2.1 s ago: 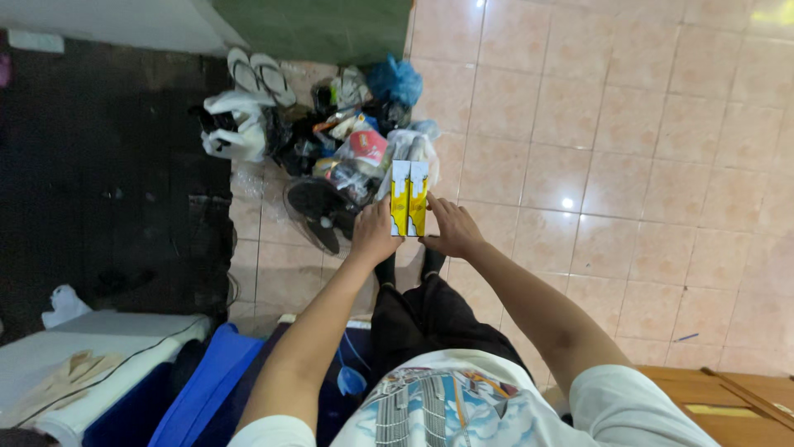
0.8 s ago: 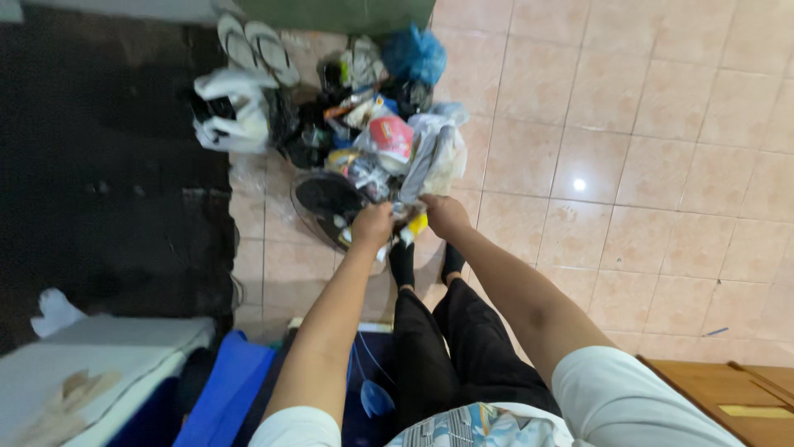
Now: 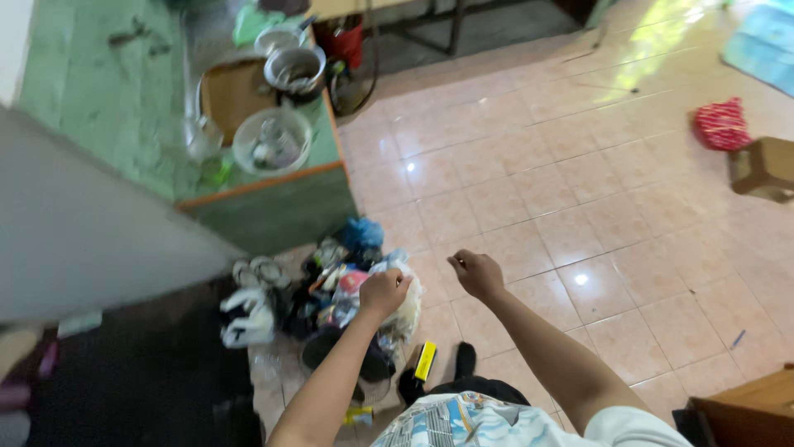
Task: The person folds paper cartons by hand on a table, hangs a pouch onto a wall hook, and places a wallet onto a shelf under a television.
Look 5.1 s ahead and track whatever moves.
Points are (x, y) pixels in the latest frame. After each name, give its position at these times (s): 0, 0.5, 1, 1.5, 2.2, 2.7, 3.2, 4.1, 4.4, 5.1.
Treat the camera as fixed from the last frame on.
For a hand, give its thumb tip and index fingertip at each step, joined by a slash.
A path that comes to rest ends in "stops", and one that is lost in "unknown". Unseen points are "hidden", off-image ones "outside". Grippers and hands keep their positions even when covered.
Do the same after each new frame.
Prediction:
left hand: (410, 279)/(400, 283) (527, 220)/(514, 230) (716, 189)/(704, 190) outside outside outside outside outside outside outside
right hand: (451, 260)/(456, 263) (625, 253)/(630, 236) outside outside outside outside outside outside outside outside

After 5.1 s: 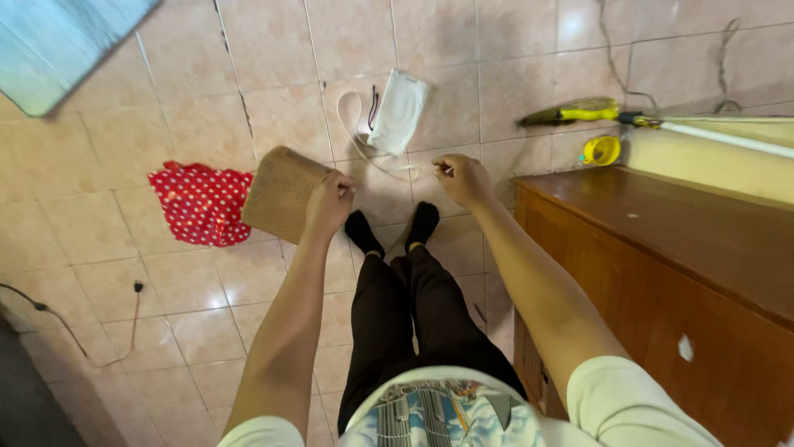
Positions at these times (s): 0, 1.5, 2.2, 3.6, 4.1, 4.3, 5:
cream pouch with long strap: (398, 112) (400, 115) (445, 129) (503, 65) outside outside outside
left hand: (352, 189)/(349, 184) (390, 168)/(391, 155) (445, 139)/(439, 132) outside outside outside outside
right hand: (435, 171)/(434, 162) (402, 157)/(405, 157) (463, 146)/(461, 124) (597, 19)/(635, 35) outside outside unknown

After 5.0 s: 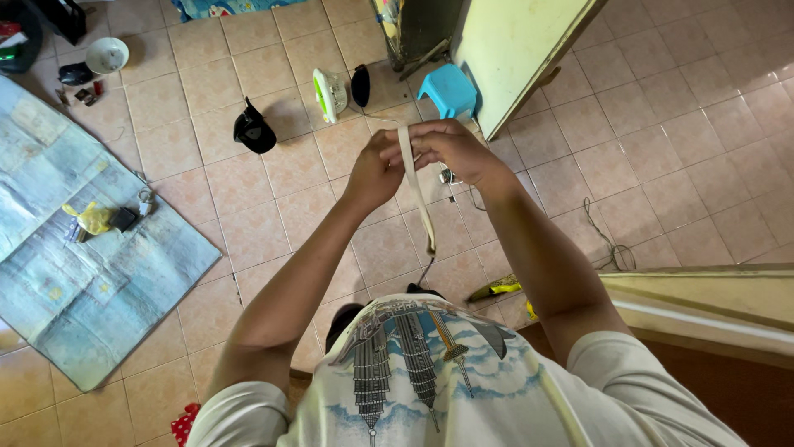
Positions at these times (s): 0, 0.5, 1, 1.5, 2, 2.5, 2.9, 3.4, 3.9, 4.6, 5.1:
cream pouch with long strap: (429, 243) (411, 158) (386, 91) (431, 36) outside outside outside outside outside outside hidden
left hand: (405, 160)/(413, 149) (419, 58)/(421, 74) outside outside outside outside outside outside outside outside outside/(259, 14)
right hand: (413, 138)/(389, 136) (444, 42)/(439, 25) outside outside outside outside outside outside outside outside outside

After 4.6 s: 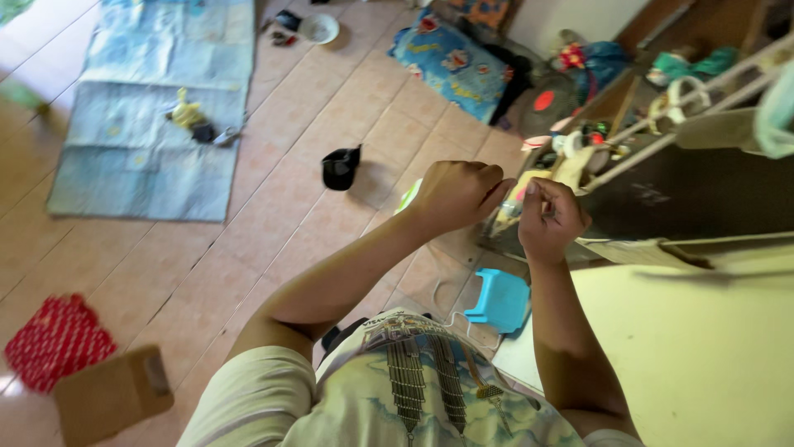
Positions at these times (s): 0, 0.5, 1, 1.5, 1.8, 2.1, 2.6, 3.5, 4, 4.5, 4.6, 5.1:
left hand: (511, 186)/(488, 191) (260, 221)/(247, 229) (126, 196)/(121, 190) (97, 102)/(88, 92) (64, 80)/(55, 66) outside outside outside outside (143, 89)/(145, 88) (158, 106)/(159, 104) (202, 135)/(196, 139)
right hand: (533, 183)/(536, 181) (310, 190)/(307, 181) (226, 148)/(201, 142) (194, 64)/(164, 55) (156, 35)/(129, 29) (97, 1)/outside outside outside outside (168, 77)/(167, 76) (178, 89)/(178, 88) (208, 133)/(217, 126)

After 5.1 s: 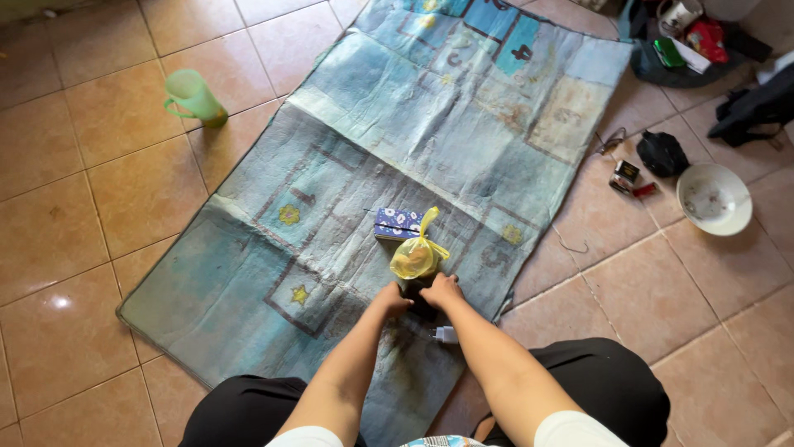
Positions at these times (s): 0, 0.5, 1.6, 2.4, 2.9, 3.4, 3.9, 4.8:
dark leather wallet: (417, 296) (418, 296) (433, 232) hidden hidden hidden hidden hidden
left hand: (417, 303)/(402, 295) (412, 276)/(410, 275) (420, 199)/(439, 212) unknown
right hand: (425, 291)/(442, 278) (417, 284)/(419, 287) (439, 199)/(422, 212) unknown

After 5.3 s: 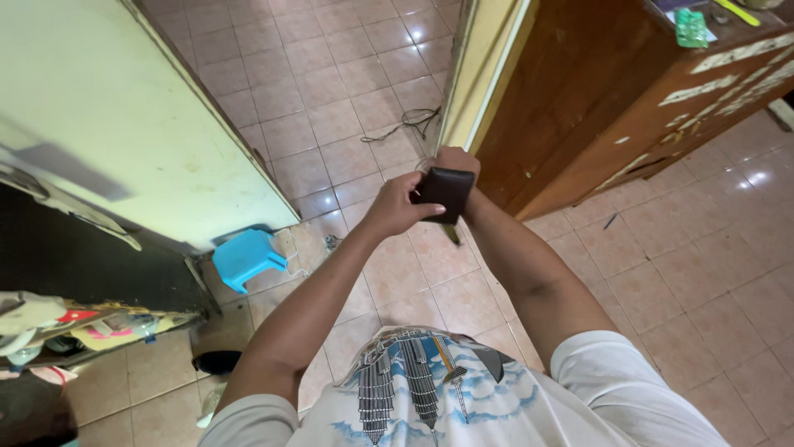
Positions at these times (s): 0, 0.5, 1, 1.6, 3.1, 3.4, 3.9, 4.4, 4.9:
dark leather wallet: (444, 195) (394, 81) (372, 4) outside outside outside outside outside outside
left hand: (439, 209)/(429, 191) (396, 94)/(389, 77) (373, 6)/outside outside outside outside outside outside outside
right hand: (432, 162)/(442, 167) (404, 82)/(409, 86) (392, 14)/(385, 16) outside outside outside outside outside outside

